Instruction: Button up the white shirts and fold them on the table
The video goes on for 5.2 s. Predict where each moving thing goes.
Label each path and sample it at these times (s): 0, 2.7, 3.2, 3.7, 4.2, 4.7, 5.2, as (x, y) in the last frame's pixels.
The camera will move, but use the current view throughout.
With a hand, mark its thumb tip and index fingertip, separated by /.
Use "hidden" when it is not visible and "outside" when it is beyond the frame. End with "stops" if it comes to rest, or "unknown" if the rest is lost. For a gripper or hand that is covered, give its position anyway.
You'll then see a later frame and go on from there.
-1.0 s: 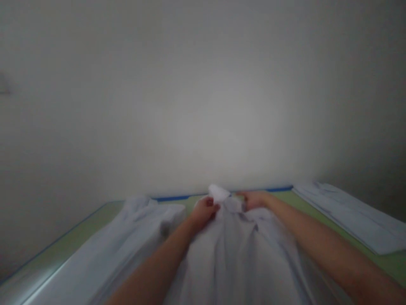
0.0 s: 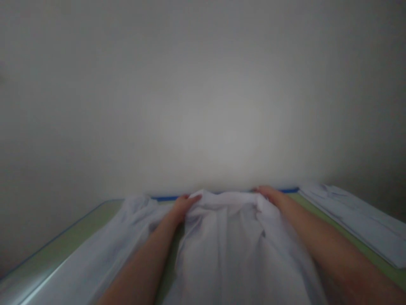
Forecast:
white collared button-up shirt: (232, 250) (225, 258) (235, 255) (235, 258) stops
right hand: (253, 193)/(252, 195) (239, 202)/(240, 201) (241, 200)/(238, 202) (239, 202)/(238, 203) (241, 203)/(240, 205) (235, 204)/(232, 203) (234, 204)/(232, 207)

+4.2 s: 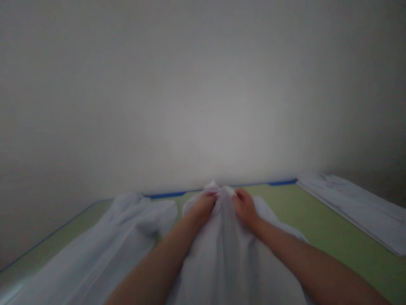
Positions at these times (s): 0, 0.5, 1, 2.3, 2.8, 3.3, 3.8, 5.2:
left hand: (221, 199)/(224, 197) (224, 198)/(225, 195) (227, 200)/(225, 196) (224, 201)/(225, 203) (225, 200)/(224, 202) (222, 197)/(223, 196) (228, 195)/(224, 196) (220, 190)/(218, 175)
right hand: (235, 197)/(234, 200) (229, 199)/(226, 198) (228, 199)/(226, 202) (231, 202)/(225, 204) (230, 201)/(227, 201) (229, 199)/(227, 199) (228, 194)/(226, 196) (229, 206)/(233, 209)

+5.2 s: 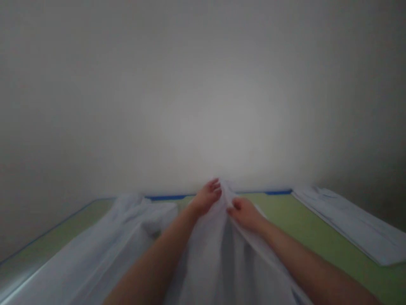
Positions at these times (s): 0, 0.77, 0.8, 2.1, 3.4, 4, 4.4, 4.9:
white collared button-up shirt: (227, 252) (230, 257) (230, 257) (229, 269) (230, 272) (230, 274) stops
left hand: (222, 196)/(221, 181) (223, 220)/(221, 220) (223, 220)/(221, 221) (227, 220)/(223, 215) (226, 227)/(221, 223) (222, 225)/(221, 222) (226, 228)/(224, 229) (204, 251)/(204, 244)
right hand: (230, 211)/(233, 214) (233, 216)/(234, 219) (233, 216)/(233, 220) (231, 222)/(230, 224) (229, 229)/(230, 230) (229, 229)/(231, 231) (231, 222)/(231, 222) (235, 214)/(235, 216)

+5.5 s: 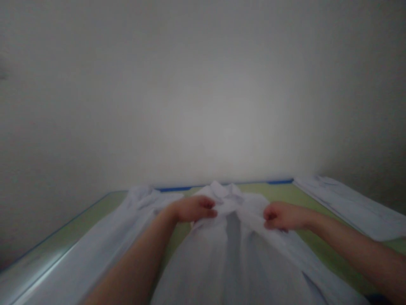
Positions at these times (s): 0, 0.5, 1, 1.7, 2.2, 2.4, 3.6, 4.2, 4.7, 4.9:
white collared button-up shirt: (233, 249) (236, 242) (233, 237) (235, 241) (235, 241) (235, 241) (236, 243) stops
left hand: (218, 215)/(210, 220) (238, 220)/(238, 223) (231, 208)/(232, 213) (233, 212)/(233, 216) (233, 213)/(233, 218) (234, 213)/(234, 219) (237, 218)/(236, 223) (236, 217)/(235, 220) (235, 217)/(234, 221) (235, 221)/(235, 226)
right hand: (265, 226)/(272, 225) (236, 214)/(242, 218) (232, 212)/(235, 217) (236, 213)/(238, 220) (236, 216)/(236, 221) (238, 216)/(231, 214) (238, 220)/(235, 218) (236, 218)/(236, 217) (237, 219)/(238, 223) (240, 221)/(243, 225)

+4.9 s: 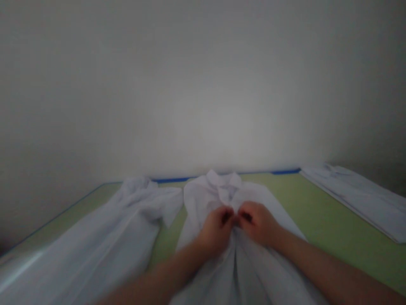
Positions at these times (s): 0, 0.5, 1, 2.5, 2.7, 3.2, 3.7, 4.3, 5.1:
white collared button-up shirt: (235, 245) (234, 246) (234, 246) (237, 249) stops
left hand: (234, 219)/(234, 223) (233, 218)/(232, 219) (229, 219)/(229, 210) (230, 230)/(226, 231) (229, 252)/(228, 252) (234, 253)/(232, 251) (242, 230)/(247, 229) (231, 212)/(233, 210) (238, 219)/(241, 218)
right hand: (240, 219)/(243, 223) (239, 218)/(242, 222) (235, 220)/(238, 225) (241, 202)/(242, 205) (240, 204)/(240, 206) (273, 263)/(277, 254) (242, 224)/(252, 233) (236, 218)/(231, 214) (239, 217)/(241, 220)

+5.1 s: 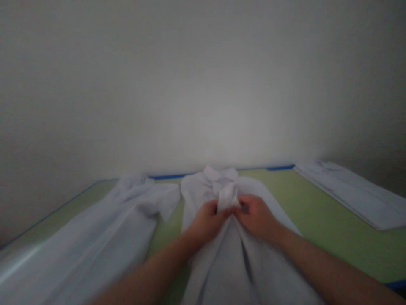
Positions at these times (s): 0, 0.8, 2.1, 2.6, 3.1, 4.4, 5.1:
white collared button-up shirt: (233, 241) (233, 240) (232, 239) (231, 240) (231, 241) (233, 240) (230, 269)
left hand: (232, 210)/(235, 210) (230, 209)/(233, 208) (230, 215)/(232, 218) (231, 220)/(232, 227) (229, 217)/(232, 224) (220, 219)/(228, 224) (158, 281)/(147, 287)
right hand: (234, 209)/(235, 211) (235, 208)/(233, 209) (234, 217)/(232, 219) (236, 223)/(237, 223) (232, 219)/(235, 222) (241, 196)/(239, 200) (266, 231)/(273, 228)

